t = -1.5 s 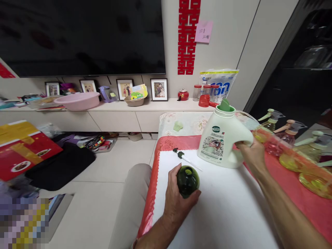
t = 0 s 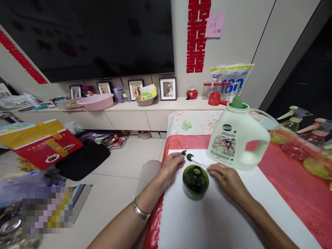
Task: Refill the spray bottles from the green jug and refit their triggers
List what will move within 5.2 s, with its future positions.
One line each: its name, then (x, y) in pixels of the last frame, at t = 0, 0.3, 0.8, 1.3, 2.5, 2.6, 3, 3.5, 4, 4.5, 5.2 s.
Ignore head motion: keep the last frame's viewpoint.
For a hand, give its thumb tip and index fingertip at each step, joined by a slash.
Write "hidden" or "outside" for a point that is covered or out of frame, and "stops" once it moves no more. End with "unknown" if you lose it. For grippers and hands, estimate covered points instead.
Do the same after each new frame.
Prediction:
dark pump head with white tube: (190, 157) (190, 150) (176, 137) (181, 142) (196, 164) (197, 164) (197, 163) (198, 165) stops
left hand: (186, 156)/(183, 154) (189, 150)/(187, 150) (179, 133)/(177, 129) (189, 146)/(185, 134) (200, 172)/(204, 163) (200, 174)/(204, 163) (197, 174)/(195, 162) (198, 175)/(196, 164) (196, 174)/(195, 166) (199, 175)/(193, 166) (200, 175)/(193, 166)
right hand: (210, 170)/(206, 173) (216, 166)/(210, 165) (222, 172)/(215, 165) (225, 163)/(221, 158) (210, 174)/(205, 169) (209, 174)/(204, 169) (207, 176)/(201, 169) (206, 176)/(200, 168) (204, 180)/(199, 168) (205, 182)/(199, 170) (206, 182)/(201, 170)

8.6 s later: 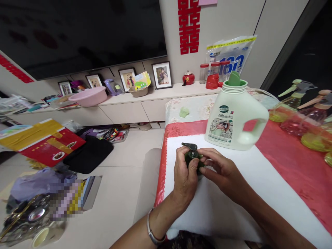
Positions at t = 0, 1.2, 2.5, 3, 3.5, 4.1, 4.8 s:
round dark green bottle: (194, 162) (194, 163) (200, 167) (206, 166) (208, 166) (213, 164) (320, 150)
dark pump head with white tube: (192, 149) (192, 150) (202, 153) (212, 146) (211, 145) (233, 144) outside
left hand: (194, 157)/(192, 151) (193, 157)/(193, 149) (209, 172)/(193, 152) unknown
right hand: (202, 166)/(196, 153) (201, 166)/(194, 154) (202, 161)/(200, 156) (211, 156)/(205, 149) (210, 155)/(207, 152) (221, 151)/(223, 133) (331, 136)/outside

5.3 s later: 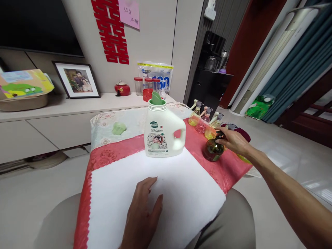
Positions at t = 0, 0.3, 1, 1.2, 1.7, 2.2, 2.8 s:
round dark green bottle: (213, 149) (221, 151) (227, 153) stops
dark pump head with white tube: (220, 135) (230, 136) (239, 140) (237, 142) (237, 142) hidden hidden
left hand: (159, 194)/(156, 180) (159, 195)/(156, 181) (156, 196)/(157, 183) (156, 197)/(156, 183) (154, 196)/(156, 184) (139, 202)/(122, 170) (118, 203)/(119, 174)
right hand: (218, 138)/(215, 128) (227, 141)/(223, 128) (234, 144)/(233, 131) (237, 144)/(236, 130) (176, 171)/(169, 160) (159, 177)/(158, 157) (163, 183)/(157, 157)

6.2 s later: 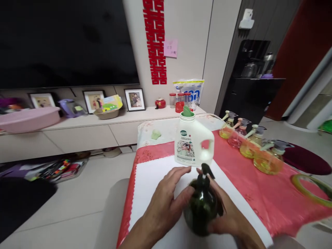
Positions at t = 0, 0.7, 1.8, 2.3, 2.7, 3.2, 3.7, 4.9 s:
round dark green bottle: (201, 208) hidden hidden hidden hidden (211, 114) (203, 109) (200, 105)
dark pump head with white tube: (205, 175) (187, 179) hidden hidden (160, 159) (169, 162) stops
left hand: (190, 187)/(194, 172) (193, 193)/(197, 183) unknown

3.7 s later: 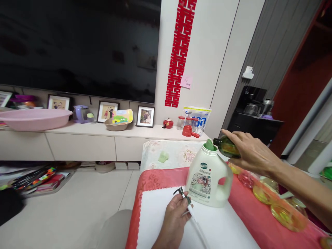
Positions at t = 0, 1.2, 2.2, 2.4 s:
round dark green bottle: (229, 146) (227, 142) stops
right hand: (228, 153)/(222, 131) (231, 146)/(215, 131) (237, 142)/(214, 131) (235, 141)/(213, 132)

